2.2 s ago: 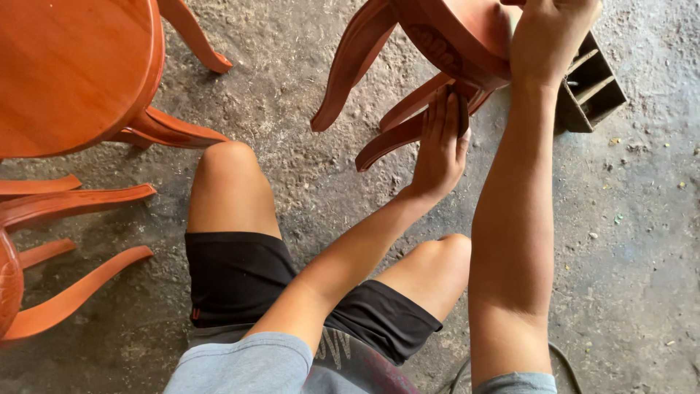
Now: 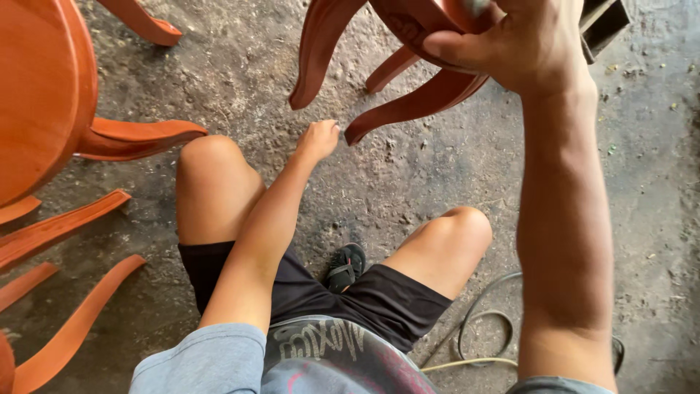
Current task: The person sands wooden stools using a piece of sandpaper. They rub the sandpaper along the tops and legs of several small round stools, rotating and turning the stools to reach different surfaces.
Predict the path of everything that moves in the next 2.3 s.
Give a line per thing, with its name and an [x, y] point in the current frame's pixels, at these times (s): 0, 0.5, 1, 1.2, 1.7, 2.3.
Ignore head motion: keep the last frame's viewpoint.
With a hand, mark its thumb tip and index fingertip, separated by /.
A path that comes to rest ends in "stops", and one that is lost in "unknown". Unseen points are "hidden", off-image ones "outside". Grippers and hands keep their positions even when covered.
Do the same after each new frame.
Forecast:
round red-brown wooden stool: [427, 27] [450, 46] [453, 63] [441, 79] [479, 76] [502, 103]
gray piece of sandpaper: [337, 130] [328, 106] [382, 7] [354, 82] [403, 66] [452, 221]
left hand: [336, 126]/[334, 127] [301, 106]/[306, 116] outside [338, 71]/[342, 45] [387, 56]/[386, 37] [443, 217]/[489, 190]
right hand: [452, 39]/[481, 18] [502, 94]/[539, 34] [499, 124]/[518, 94] [511, 133]/[518, 104] [552, 106]/[560, 66] [457, 230]/[456, 219]

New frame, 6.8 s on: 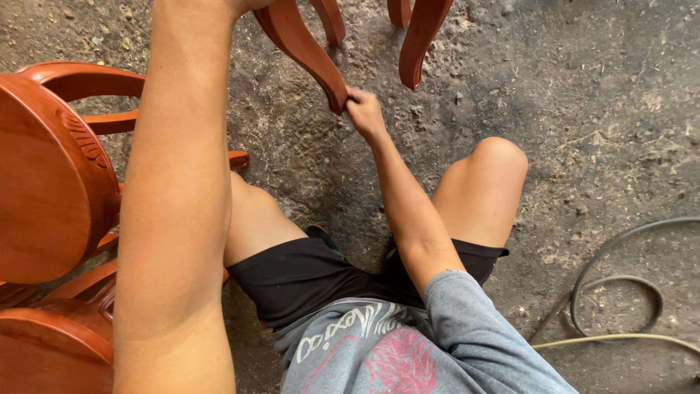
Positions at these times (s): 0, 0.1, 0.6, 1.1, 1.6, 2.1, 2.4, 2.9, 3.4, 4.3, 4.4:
gray piece of sandpaper: [350, 100] [347, 121] [404, 19] outside outside outside [308, 131] [355, 42] [356, 51] [351, 96] [349, 117]
right hand: [349, 106]/[339, 96] [352, 119]/[347, 114] [425, 33]/[416, 45] outside outside outside outside outside outside outside outside

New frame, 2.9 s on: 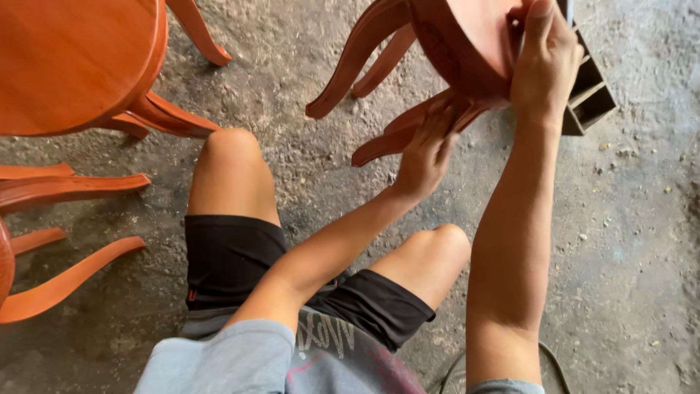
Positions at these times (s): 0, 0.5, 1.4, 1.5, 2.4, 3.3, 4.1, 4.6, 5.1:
round red-brown wooden stool: [459, 49] [462, 53] [472, 64] [478, 70] [459, 74] [475, 92] [456, 78] [505, 82] [473, 67]
gray piece of sandpaper: [451, 116] [440, 120] [381, 142] [363, 156] [441, 112] [387, 135] [419, 109] [532, 87] [543, 84]
left hand: [444, 140]/[444, 114] [448, 144]/[445, 117] [376, 158]/[373, 139] [371, 158]/[368, 145] [443, 91]/[457, 92] [384, 132]/[387, 143] [406, 97]/[413, 99] [527, 88]/[496, 83] [549, 75]/[511, 75]
right hand: [546, 5]/[518, 14] [553, 5]/[522, 10] [555, 42]/[543, 21] [557, 44]/[538, 25] [536, 26]/[539, 74] [561, 70]/[562, 91] [535, 60]/[517, 86] [566, 158]/[562, 135] [395, 140]/[412, 138]

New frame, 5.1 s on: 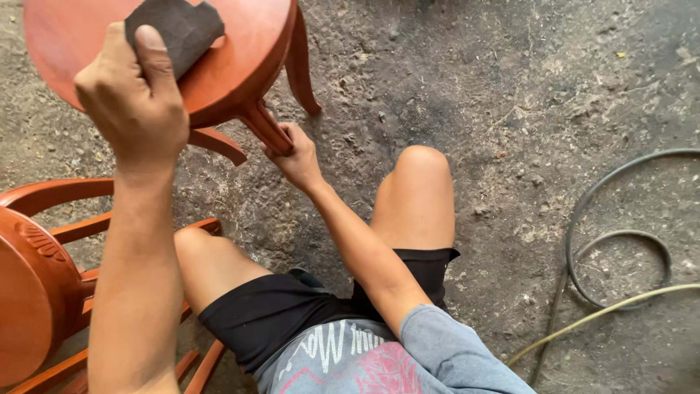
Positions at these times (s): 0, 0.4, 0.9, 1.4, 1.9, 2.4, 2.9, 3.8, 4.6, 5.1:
round red-brown wooden stool: [186, 60] [178, 51] [190, 43] [165, 16] [165, 28] [169, 10] [166, 14] [111, 61] [187, 31] [185, 19]
gray piece of sandpaper: [175, 35] [147, 23] [151, 8] [187, 37] [324, 56] [343, 13] [284, 56] [179, 1] outside outside
left hand: [141, 40]/[154, 61] [113, 32]/[127, 64] [119, 14]/[133, 41] [163, 39]/[166, 43] [245, 121]/[208, 72] [237, 118]/[204, 70] [238, 110]/[207, 61] [164, 150]/[114, 87] [207, 126]/[181, 88] [203, 110]/[165, 62]
right hand: [264, 145]/[276, 127] [285, 157]/[292, 143] [244, 149]/[278, 120] [284, 128]/[322, 79] [353, 66]/[353, 55] [339, 30]/[340, 7] [284, 50]/[290, 10] [199, 31]/outside outside outside

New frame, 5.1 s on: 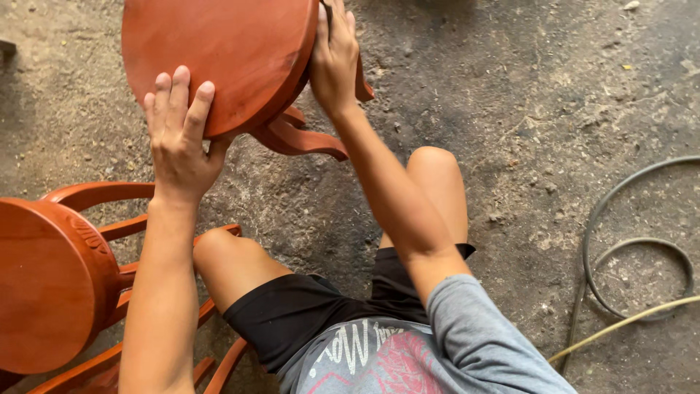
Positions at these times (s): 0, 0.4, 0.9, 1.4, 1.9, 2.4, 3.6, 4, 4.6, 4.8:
round red-brown wooden stool: [224, 49] [227, 62] [197, 62] [158, 46] [170, 46] [188, 58] [219, 64] [220, 60] [209, 48] [209, 48]
gray piece of sandpaper: [326, 16] [254, 132] [269, 103] [240, 20] [255, 21] [262, 58] [234, 35] [233, 33] [229, 37] [224, 38]
left hand: [235, 128]/[205, 87] [230, 122]/[202, 81] [212, 112]/[178, 73] [246, 129]/[200, 90] [232, 123]/[223, 88] [228, 141]/[232, 117] [296, 139]/[241, 136] [191, 126]/[133, 117] [214, 77]/[211, 33] [209, 73]/[203, 36]
right hand: [322, 9]/outside [265, 151]/[266, 121] [278, 129]/[273, 104] [257, 63]/[242, 26] [255, 57]/[243, 27] [267, 97]/[256, 70] [229, 65]/[225, 34] [233, 69]/[228, 47] [226, 79]/[216, 52] [222, 80]/[210, 46]

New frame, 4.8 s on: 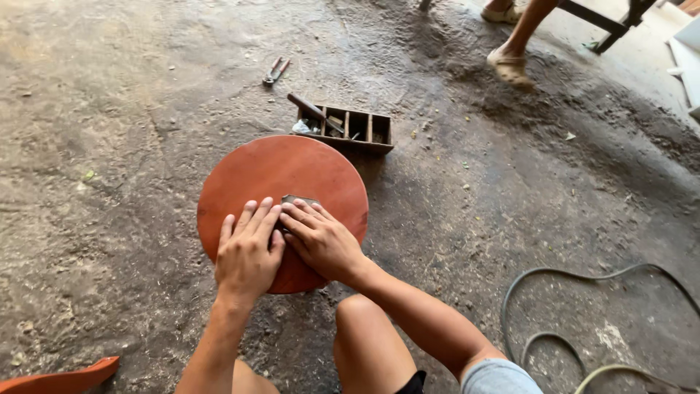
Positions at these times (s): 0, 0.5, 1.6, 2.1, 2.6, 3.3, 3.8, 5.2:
round red-brown wooden stool: [282, 213] [282, 213] [282, 213] [294, 221] [298, 216] [326, 179] [328, 207] [289, 187]
gray piece of sandpaper: [295, 206] [284, 212] [304, 198] [344, 198] [355, 266] [345, 257] [334, 272] hidden
left hand: [277, 231]/[277, 204] [274, 227]/[268, 202] [281, 222]/[272, 210] [267, 226]/[252, 206] [291, 299]/[298, 252] [322, 242]/[331, 201] [320, 279]/[342, 255] [299, 198]/[294, 189]
right hand: [288, 236]/[282, 211] [285, 231]/[279, 208] [307, 219]/[299, 198] [354, 216]/[349, 195] [362, 270]/[355, 260] [334, 258]/[340, 241] [332, 276]/[329, 251] [328, 182]/[320, 172]

